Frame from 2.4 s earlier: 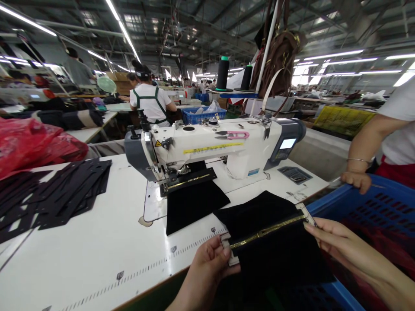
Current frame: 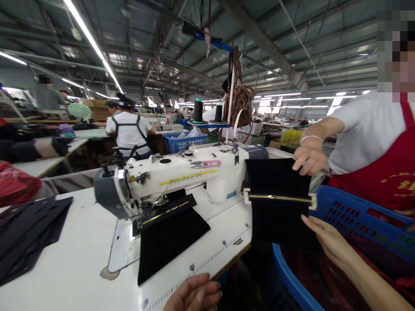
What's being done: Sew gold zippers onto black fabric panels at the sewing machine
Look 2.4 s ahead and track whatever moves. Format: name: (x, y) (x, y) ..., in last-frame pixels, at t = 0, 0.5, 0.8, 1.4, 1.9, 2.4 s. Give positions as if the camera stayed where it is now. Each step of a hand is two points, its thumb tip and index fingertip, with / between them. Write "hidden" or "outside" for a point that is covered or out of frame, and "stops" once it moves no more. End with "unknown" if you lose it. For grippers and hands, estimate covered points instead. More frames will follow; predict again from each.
black fabric panel with gold zipper and black trim: (170, 226) (170, 226) (170, 226) (175, 219) (178, 212) (171, 215)
right hand: (300, 217)/(300, 218) (279, 231)/(280, 239) unknown

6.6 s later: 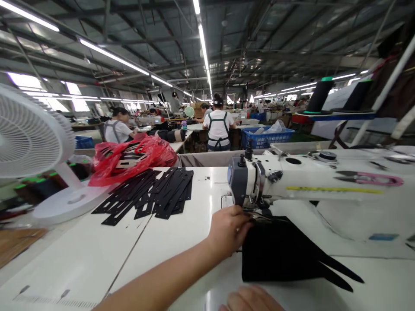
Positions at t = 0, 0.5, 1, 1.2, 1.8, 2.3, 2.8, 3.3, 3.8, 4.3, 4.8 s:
black fabric panel with gold zipper and black trim: (285, 246) (277, 250) (271, 239) (271, 242) (269, 248) (259, 246) (259, 255) (259, 248) (262, 249) (260, 238) (259, 232)
left hand: (249, 221)/(251, 221) (239, 252)/(246, 247) (243, 239)/(243, 237) (242, 239)/(242, 237) (241, 238)/(242, 239) (241, 233)/(246, 227) (243, 234)/(245, 233) (243, 229)/(245, 227) (246, 245)/(249, 239) (248, 243)/(249, 239) (247, 233)/(248, 230)

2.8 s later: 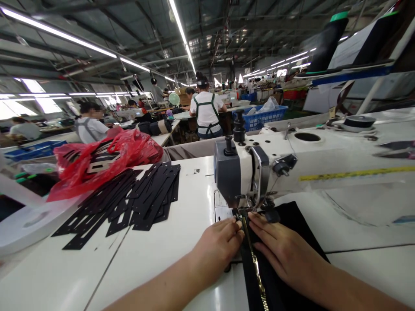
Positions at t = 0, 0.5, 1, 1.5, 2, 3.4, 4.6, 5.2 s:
black fabric panel with gold zipper and black trim: (266, 268) (265, 256) (269, 261) (265, 243) (263, 235) (260, 230) (260, 234) (265, 223)
left hand: (244, 240)/(246, 237) (243, 233)/(246, 229) (248, 257)/(252, 247) (250, 257)/(251, 246) (249, 239)/(249, 233) (247, 237)/(248, 232) (244, 242)/(250, 231) (247, 249)/(254, 243)
right hand: (262, 238)/(246, 225) (260, 230)/(244, 219) (263, 257)/(257, 256) (262, 262)/(248, 236) (261, 243)/(246, 222) (253, 219)/(248, 217) (254, 211)/(256, 218) (265, 247)/(248, 239)

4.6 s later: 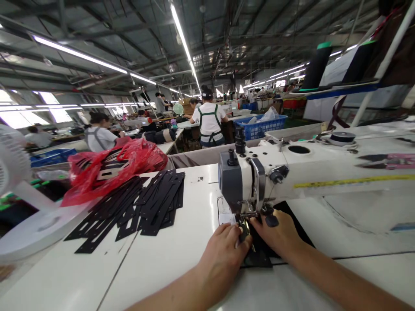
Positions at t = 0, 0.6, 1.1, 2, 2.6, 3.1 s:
black fabric panel with gold zipper and black trim: (263, 240) (266, 228) (268, 237) (268, 230) (266, 220) (266, 221)
left hand: (247, 248)/(253, 237) (250, 254)/(256, 248) (251, 255)/(253, 248) (250, 249)/(252, 246) (247, 233)/(248, 233) (247, 239)/(247, 240)
right hand: (256, 218)/(258, 225) (266, 251)/(250, 244) (285, 227)/(290, 211) (274, 249)/(254, 240) (264, 230)/(243, 223) (267, 235)/(248, 229)

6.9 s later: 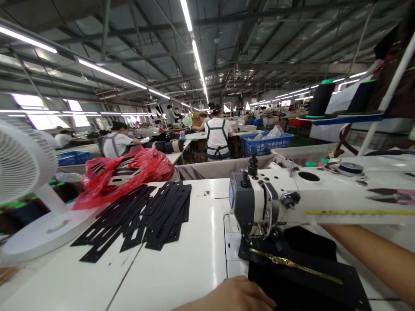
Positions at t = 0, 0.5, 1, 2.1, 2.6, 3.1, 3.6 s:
black fabric panel with gold zipper and black trim: (298, 270) (301, 269) (297, 274) (301, 261) (303, 257) stops
left hand: outside outside (245, 260)/(248, 255) (250, 256)/(252, 253) stops

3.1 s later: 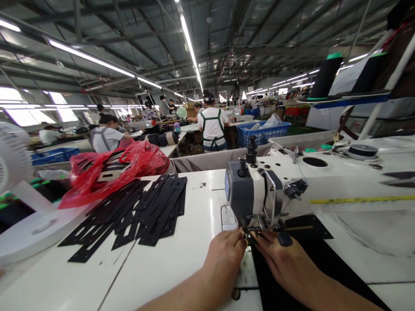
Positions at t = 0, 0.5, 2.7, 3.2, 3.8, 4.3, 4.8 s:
black fabric panel with gold zipper and black trim: (303, 249) (306, 248) hidden hidden outside stops

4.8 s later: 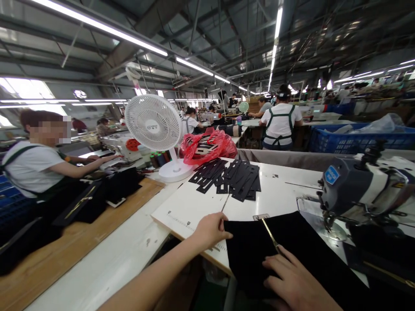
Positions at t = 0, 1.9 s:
black fabric panel with gold zipper: (282, 257) (260, 255)
left hand: (233, 235)/(231, 221) (251, 240)/(244, 210)
right hand: (272, 298)/(263, 288) (305, 252)/(280, 236)

